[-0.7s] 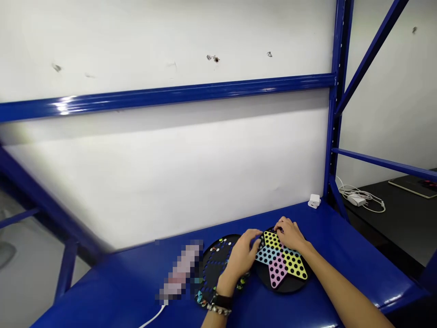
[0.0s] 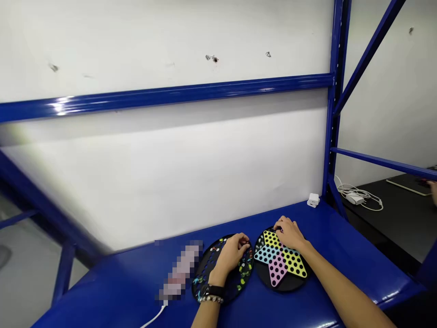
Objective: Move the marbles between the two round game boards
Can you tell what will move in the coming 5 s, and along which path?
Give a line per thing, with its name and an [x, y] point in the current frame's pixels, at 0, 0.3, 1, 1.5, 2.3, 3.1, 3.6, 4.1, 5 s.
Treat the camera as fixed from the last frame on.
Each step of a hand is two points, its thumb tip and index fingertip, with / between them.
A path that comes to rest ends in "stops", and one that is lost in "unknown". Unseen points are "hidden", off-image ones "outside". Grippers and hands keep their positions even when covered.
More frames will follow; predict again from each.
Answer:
left hand: [248, 243]/[249, 242] [249, 236]/[250, 234] [262, 246]/[269, 238] [241, 236]/[246, 233] [252, 251]/[254, 249] [252, 238]/[249, 227] [207, 294]/[205, 290] [210, 261]/[208, 266] [223, 242]/[223, 242]
right hand: [279, 229]/[275, 233] [273, 223]/[273, 228] [258, 242]/[262, 252] [290, 224]/[293, 230] [278, 225]/[281, 231] [273, 227]/[273, 233] [296, 232]/[295, 233] [292, 228]/[296, 234] [282, 219]/[288, 227]

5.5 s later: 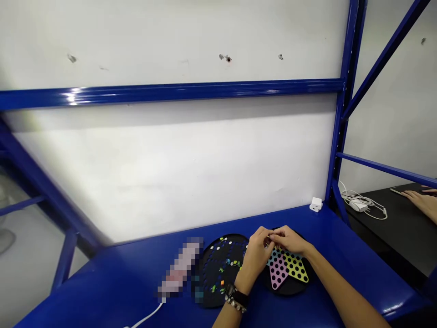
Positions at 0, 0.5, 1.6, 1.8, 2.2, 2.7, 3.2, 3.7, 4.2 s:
left hand: [272, 239]/[277, 237] [262, 237]/[262, 231] [250, 252]/[252, 250] [250, 252]/[253, 248] [265, 261]/[263, 259] [240, 242]/[241, 247] [214, 265]/[222, 258] [223, 262]/[227, 260] [200, 274]/[204, 270]
right hand: [268, 236]/[269, 247] [291, 229]/[295, 233] [290, 228]/[294, 233] [289, 227]/[294, 233] [288, 225]/[294, 233] [288, 226]/[294, 233] [287, 228]/[293, 235] stops

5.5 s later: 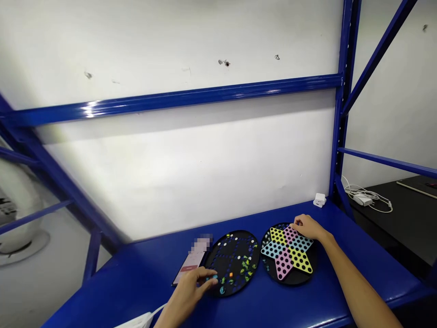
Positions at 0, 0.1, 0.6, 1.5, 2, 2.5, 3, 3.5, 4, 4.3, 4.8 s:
bunch of light blue marbles: [215, 280] [220, 281] [231, 284] [240, 284] hidden hidden hidden hidden hidden hidden hidden
left hand: [218, 277]/[219, 275] [220, 279]/[222, 277] [232, 287]/[234, 285] [242, 286]/[241, 282] [243, 283]/[244, 286] [244, 276]/[243, 287] [273, 257]/[270, 261] [277, 255]/[277, 256] [269, 260]/[272, 262] [273, 280]/[277, 261] [278, 292]/[275, 258]

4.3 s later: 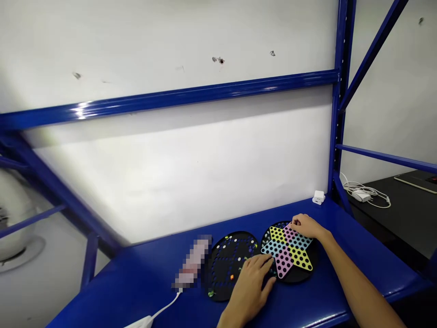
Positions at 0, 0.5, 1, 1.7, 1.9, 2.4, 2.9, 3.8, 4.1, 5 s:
left hand: [274, 279]/[277, 260] [279, 291]/[274, 257] [267, 284]/[266, 256] [270, 275]/[265, 250] [270, 274]/[267, 252] [272, 275]/[270, 255] [243, 271]/[245, 254] [244, 273]/[251, 258] [249, 269]/[251, 259] [257, 260]/[258, 259]

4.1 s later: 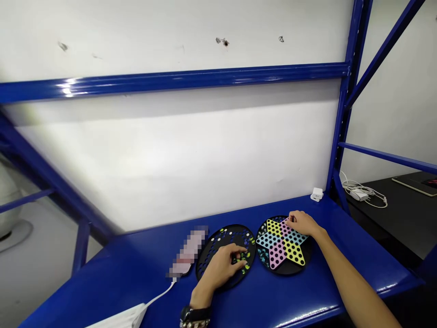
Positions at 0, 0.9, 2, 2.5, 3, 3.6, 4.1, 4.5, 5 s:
bunch of yellow marbles: [242, 260] hidden [280, 220] [277, 223] [275, 230] [279, 228] stops
left hand: [245, 261]/[247, 252] [253, 253]/[254, 252] [255, 237]/[257, 232] [252, 241]/[253, 240] [269, 228]/[273, 224] [245, 265]/[248, 262] [270, 232]/[272, 224] [225, 230]/[228, 225] [226, 230]/[229, 229]
right hand: [288, 222]/[292, 225] [288, 222]/[292, 226] [279, 206]/[277, 214] [274, 211]/[272, 219] [269, 215]/[269, 227] [270, 217]/[274, 226] [264, 222]/[271, 237] [274, 214]/[273, 224] [273, 215]/[270, 226]

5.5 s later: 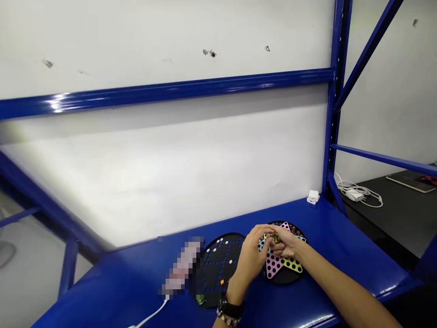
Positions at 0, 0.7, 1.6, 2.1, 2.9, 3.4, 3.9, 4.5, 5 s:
bunch of yellow marbles: [274, 239] hidden hidden hidden [291, 274] hidden hidden hidden hidden
bunch of green marbles: [201, 299] [201, 299] [198, 296] hidden hidden [272, 275] [266, 281] [270, 277] [266, 281]
left hand: [270, 237]/[276, 233] [236, 259]/[240, 260] [207, 290]/[207, 289] [208, 278]/[202, 297] [266, 268]/[264, 276] [238, 279]/[242, 272] [242, 268]/[242, 268] [244, 268]/[248, 261] [247, 260]/[249, 258]
right hand: [264, 224]/[270, 236] [265, 269]/[273, 275] [268, 267]/[273, 271] [269, 265]/[274, 271] [256, 258]/[256, 274] [266, 242]/[263, 264] [259, 250]/[254, 271] [262, 250]/[261, 270] [262, 249]/[253, 274]

